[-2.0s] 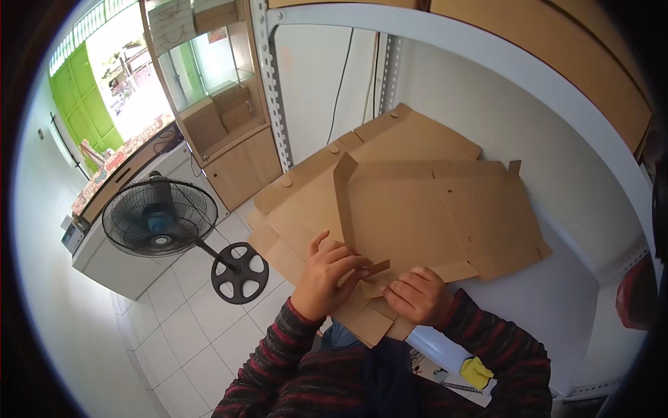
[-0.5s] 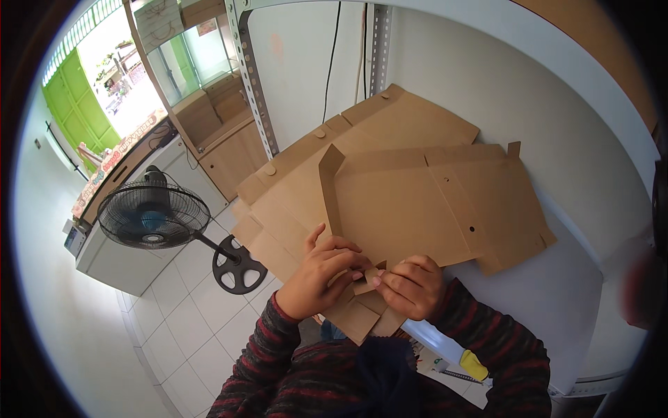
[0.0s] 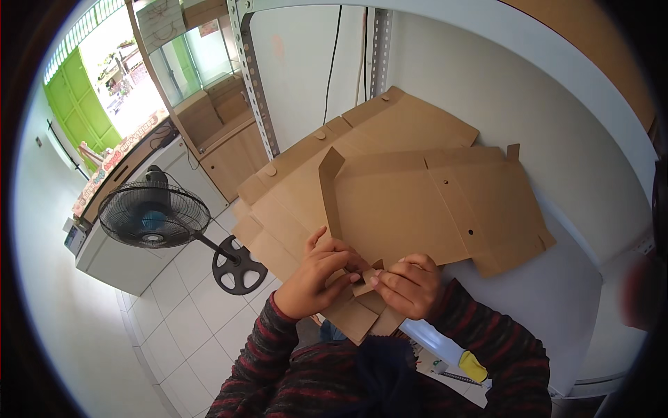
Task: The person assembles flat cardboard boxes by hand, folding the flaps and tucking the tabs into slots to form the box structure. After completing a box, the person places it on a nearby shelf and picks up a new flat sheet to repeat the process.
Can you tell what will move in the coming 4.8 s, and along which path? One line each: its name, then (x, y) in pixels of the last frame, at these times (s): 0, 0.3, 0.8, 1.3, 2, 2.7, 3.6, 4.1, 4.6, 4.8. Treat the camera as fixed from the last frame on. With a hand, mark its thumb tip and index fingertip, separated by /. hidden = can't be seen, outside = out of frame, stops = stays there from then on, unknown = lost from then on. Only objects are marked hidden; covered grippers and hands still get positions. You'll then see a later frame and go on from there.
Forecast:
right hand: (381, 286)/(380, 282) (381, 289)/(380, 287) (382, 286)/(377, 278) (381, 286)/(378, 279) (382, 292)/(382, 290) (382, 286)/(377, 278) (381, 280)/(375, 270) (381, 282)/(379, 278) (381, 281)/(380, 273) (384, 283)/(384, 277)

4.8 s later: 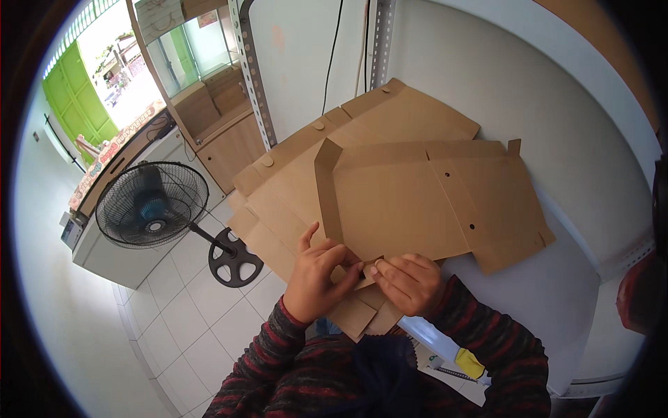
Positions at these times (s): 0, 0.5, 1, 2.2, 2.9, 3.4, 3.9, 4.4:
left hand: (355, 266)/(350, 267) (353, 260)/(350, 261) (356, 266)/(355, 263) (358, 274)/(366, 270) (360, 277)/(362, 274) (364, 269)/(366, 262) (365, 265)/(364, 260) (369, 267)/(371, 255)
right hand: (382, 277)/(383, 271) (382, 281)/(385, 277) (380, 280)/(385, 276) (383, 271)/(387, 268) (381, 272)/(383, 269) (385, 265)/(384, 257) (374, 269)/(386, 266) (463, 253)/(461, 232)

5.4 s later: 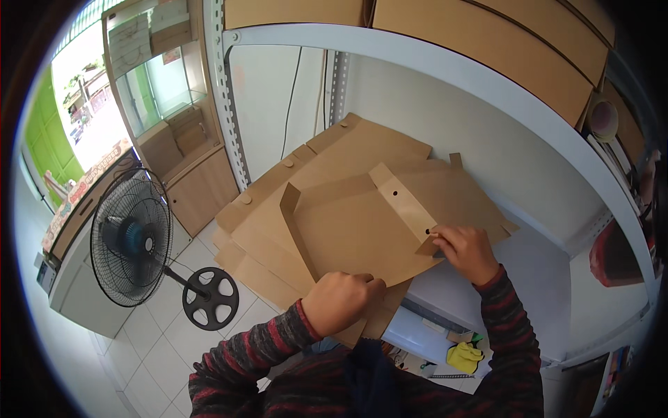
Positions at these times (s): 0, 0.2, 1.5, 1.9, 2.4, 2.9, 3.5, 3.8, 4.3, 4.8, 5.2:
partly folded brown cardboard box: (397, 222) (392, 220) (376, 221) (367, 217) (365, 218) (371, 222) (375, 222) (340, 204) (349, 236) (376, 223) (362, 223)
left hand: (359, 301)/(376, 289) (364, 299)/(376, 289) (383, 253)/(389, 251) (330, 223)/(335, 205) (261, 233)/(269, 214) (265, 261)/(267, 243) (305, 340)/(301, 329) (323, 324)/(340, 290) (280, 200)/(298, 186) (291, 225)/(309, 215) (299, 274)/(314, 254)
right hand: (437, 242)/(439, 235) (426, 256)/(431, 249) (415, 266)/(412, 260) (415, 253)/(410, 244) (417, 258)/(414, 254) (455, 224)/(473, 215) (436, 167)/(433, 153) (474, 190)/(473, 186) (430, 303)/(468, 294) (499, 249)/(492, 248) (472, 211)/(465, 217)

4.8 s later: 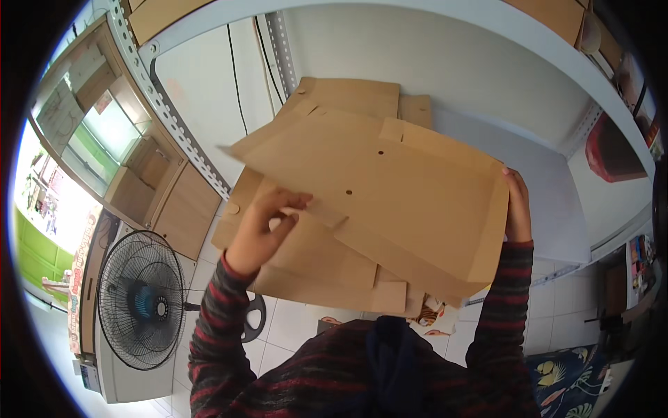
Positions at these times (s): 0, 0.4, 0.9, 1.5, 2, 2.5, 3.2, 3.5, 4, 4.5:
partly folded brown cardboard box: (378, 182) (357, 182) (367, 178) (367, 175) (369, 175) (370, 174) (369, 171) (368, 171) (367, 171) (375, 157)
left hand: (292, 217)/(307, 199) (320, 263)/(327, 237) (449, 258)/(455, 229) (451, 218)/(458, 213) (448, 224)/(451, 218) (449, 226)/(453, 221) (444, 226)/(444, 221) (448, 228)/(449, 220) (444, 223)/(448, 208) (333, 244)/(328, 203)
right hand: (506, 170)/(497, 170) (464, 138)/(458, 145) (477, 261)/(485, 253) (461, 244)/(465, 247) (460, 236)/(464, 243) (458, 237)/(463, 243) (457, 232)/(463, 227) (458, 226)/(461, 226) (457, 220)/(459, 221) (473, 182)/(475, 179)

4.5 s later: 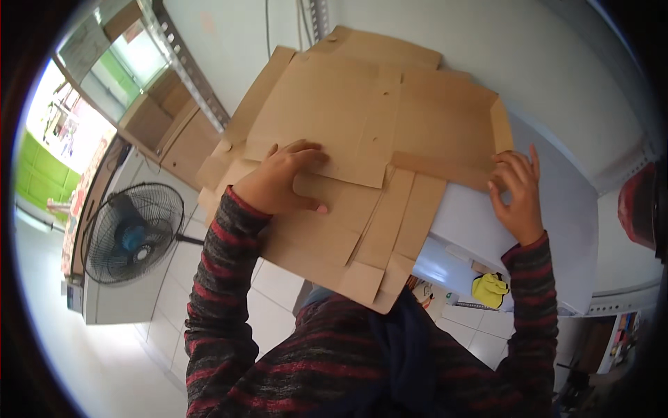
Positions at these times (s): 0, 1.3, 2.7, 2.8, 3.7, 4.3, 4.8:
partly folded brown cardboard box: (390, 121) (387, 113) (401, 119) (407, 120) (417, 130) (407, 135) (424, 149)
left hand: (321, 208)/(326, 161) (317, 192)/(317, 159) (314, 180)/(316, 172) (330, 186)/(330, 179) (380, 235)/(385, 214) (271, 229)/(276, 221) (333, 244)/(333, 234)
right hand: (496, 181)/(499, 179) (469, 182)/(472, 163) (498, 167)/(503, 163) (503, 161)/(508, 157) (465, 179)/(459, 173) (388, 245)/(389, 238) (386, 257)/(388, 253)

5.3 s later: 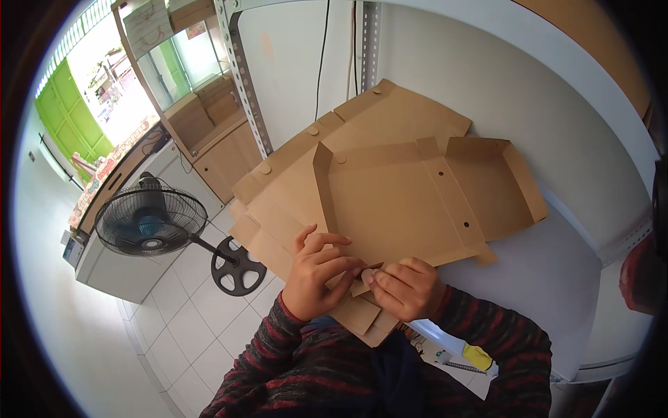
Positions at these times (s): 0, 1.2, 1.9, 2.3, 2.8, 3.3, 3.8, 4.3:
partly folded brown cardboard box: (438, 203) (444, 204) (449, 199) (445, 203) (443, 202) (445, 203) (446, 204) (423, 191)
left hand: (351, 270)/(360, 266) (352, 276)/(363, 269) (361, 289)/(367, 271) (356, 283)/(363, 273) (357, 277)/(362, 270) (361, 275)/(358, 270) (365, 273)/(365, 269) (311, 237)/(310, 232)
right hand: (377, 286)/(374, 280) (380, 281)/(381, 280) (380, 282)/(378, 276) (378, 285)/(376, 275) (378, 277)/(381, 265) (376, 274)/(383, 269) (377, 272)/(381, 264) (444, 251)/(464, 225)

